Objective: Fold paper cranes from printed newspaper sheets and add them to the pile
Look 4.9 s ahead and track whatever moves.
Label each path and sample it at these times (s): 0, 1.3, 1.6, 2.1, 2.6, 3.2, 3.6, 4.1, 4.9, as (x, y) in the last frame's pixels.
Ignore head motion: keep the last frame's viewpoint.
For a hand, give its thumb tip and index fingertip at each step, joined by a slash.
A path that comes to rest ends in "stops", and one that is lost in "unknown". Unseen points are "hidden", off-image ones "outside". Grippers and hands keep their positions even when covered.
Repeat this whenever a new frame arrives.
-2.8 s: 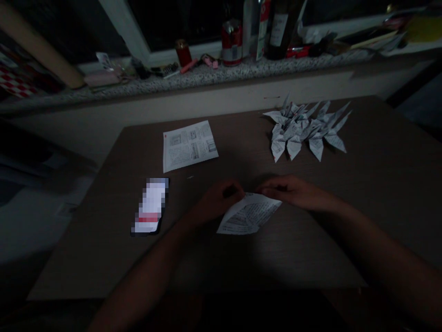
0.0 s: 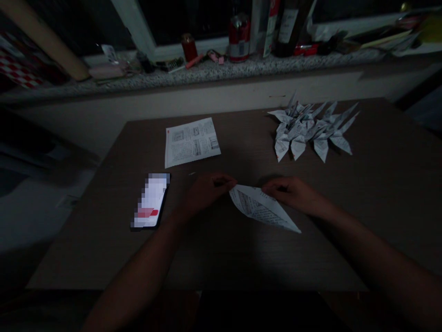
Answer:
folded newspaper sheet: (261, 207) (252, 186) (247, 188) (245, 197) (247, 198) (248, 199) (249, 199) (256, 204) (259, 205)
left hand: (236, 184)/(237, 186) (247, 190)/(238, 188) (232, 186)/(235, 182) (232, 185)/(238, 183) (238, 189)/(240, 183) (243, 194)/(246, 188) (243, 193)/(245, 187) (249, 200)/(248, 190) (245, 190)/(244, 189)
right hand: (262, 192)/(260, 197) (264, 183)/(269, 189) (260, 183)/(264, 179) (255, 184)/(255, 175) (256, 189)/(253, 187) (260, 190)/(249, 185) (257, 191)/(254, 189) (253, 190)/(254, 195) (255, 193)/(255, 198)

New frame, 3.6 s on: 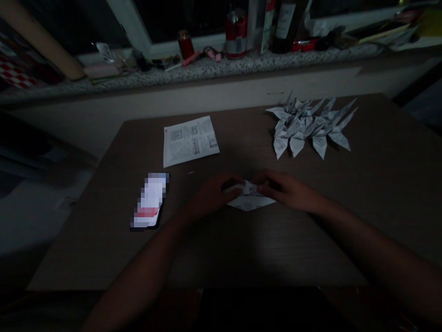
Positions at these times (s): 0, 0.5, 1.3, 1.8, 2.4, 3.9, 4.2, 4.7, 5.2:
folded newspaper sheet: (249, 196) (256, 202) (259, 202) (258, 203) (250, 186) (252, 199) (251, 200) (252, 202) (253, 188)
left hand: (242, 191)/(244, 185) (248, 198)/(247, 188) (244, 188)/(244, 187) (241, 186)/(242, 187) (236, 181)/(235, 183) (247, 188)/(245, 189) (248, 189)/(246, 190) (248, 193)/(249, 191) (243, 190)/(249, 180)
right hand: (257, 189)/(253, 187) (252, 188)/(253, 193) (254, 191)/(255, 196) (255, 191)/(253, 195) (264, 191)/(257, 179) (268, 172)/(259, 179) (263, 174)/(263, 183) (267, 170)/(259, 180) (269, 171)/(267, 176)

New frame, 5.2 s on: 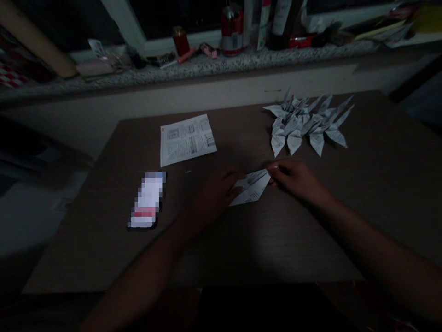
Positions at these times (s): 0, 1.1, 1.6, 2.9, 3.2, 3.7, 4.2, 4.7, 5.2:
left hand: (241, 188)/(247, 178) (246, 200)/(251, 190) (245, 198)/(251, 189) (254, 208)/(250, 182) (245, 212)/(243, 186) (244, 210)/(244, 186) (237, 206)/(239, 189) (232, 202)/(239, 193) (234, 203)/(240, 190)
right hand: (267, 169)/(265, 174) (253, 203)/(245, 175) (273, 191)/(268, 168) (251, 194)/(243, 172) (250, 194)/(243, 171) (273, 192)/(269, 166) (265, 198)/(253, 187) (266, 198)/(255, 190) (266, 193)/(257, 188)

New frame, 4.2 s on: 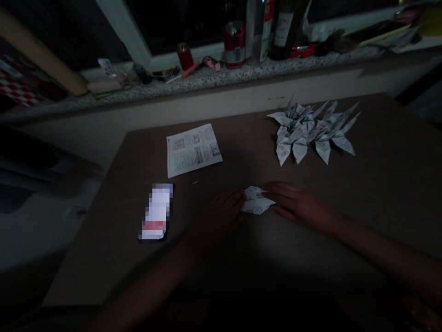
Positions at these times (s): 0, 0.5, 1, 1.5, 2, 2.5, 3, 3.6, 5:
left hand: (245, 216)/(246, 198) (240, 212)/(246, 202) (243, 213)/(248, 200) (239, 200)/(245, 191) (234, 201)/(242, 188) (248, 214)/(249, 191) (241, 203)/(240, 200) (241, 208)/(245, 197) (253, 230)/(253, 199)
right hand: (273, 207)/(260, 197) (274, 207)/(262, 200) (274, 203)/(265, 198) (277, 194)/(267, 186) (267, 213)/(254, 202) (265, 212)/(254, 194) (267, 207)/(260, 198) (268, 209)/(261, 203) (269, 210)/(262, 210)

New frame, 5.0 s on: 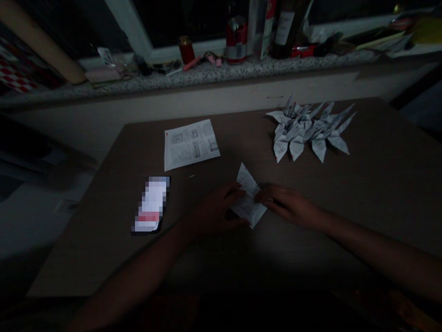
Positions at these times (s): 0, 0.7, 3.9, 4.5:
left hand: (248, 225)/(248, 194) (237, 201)/(245, 195) (246, 186)/(246, 178) (246, 188)/(244, 184)
right hand: (264, 205)/(257, 205) (260, 201)/(249, 193) (254, 189)/(247, 177) (258, 188)/(256, 185)

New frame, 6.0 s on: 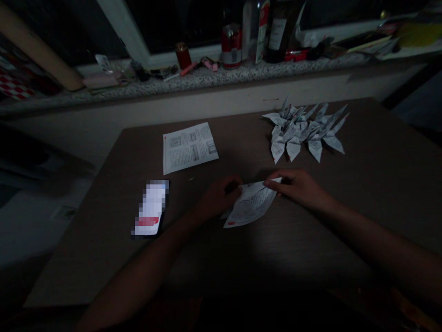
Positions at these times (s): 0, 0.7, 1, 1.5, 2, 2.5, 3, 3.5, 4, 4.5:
folded newspaper sheet: (251, 202) (250, 209) (252, 217) (254, 205) (255, 197) (258, 209) (260, 208) (261, 206) (262, 207) (264, 214)
left hand: (242, 189)/(241, 191) (243, 194)/(239, 198) (249, 200)/(246, 204) (245, 187)/(246, 187) (236, 190)/(240, 188) (238, 192)/(244, 189) (234, 189)/(243, 186) (237, 185)/(240, 183) (236, 187)/(240, 184) (246, 195)/(247, 197)
right hand: (263, 183)/(264, 187) (270, 187)/(262, 189) (256, 198)/(256, 201) (257, 191)/(259, 195) (260, 190)/(262, 193) (254, 200)/(252, 204) (257, 201)/(253, 203) (259, 198)/(256, 199) (261, 199)/(256, 199) (260, 202)/(255, 203)

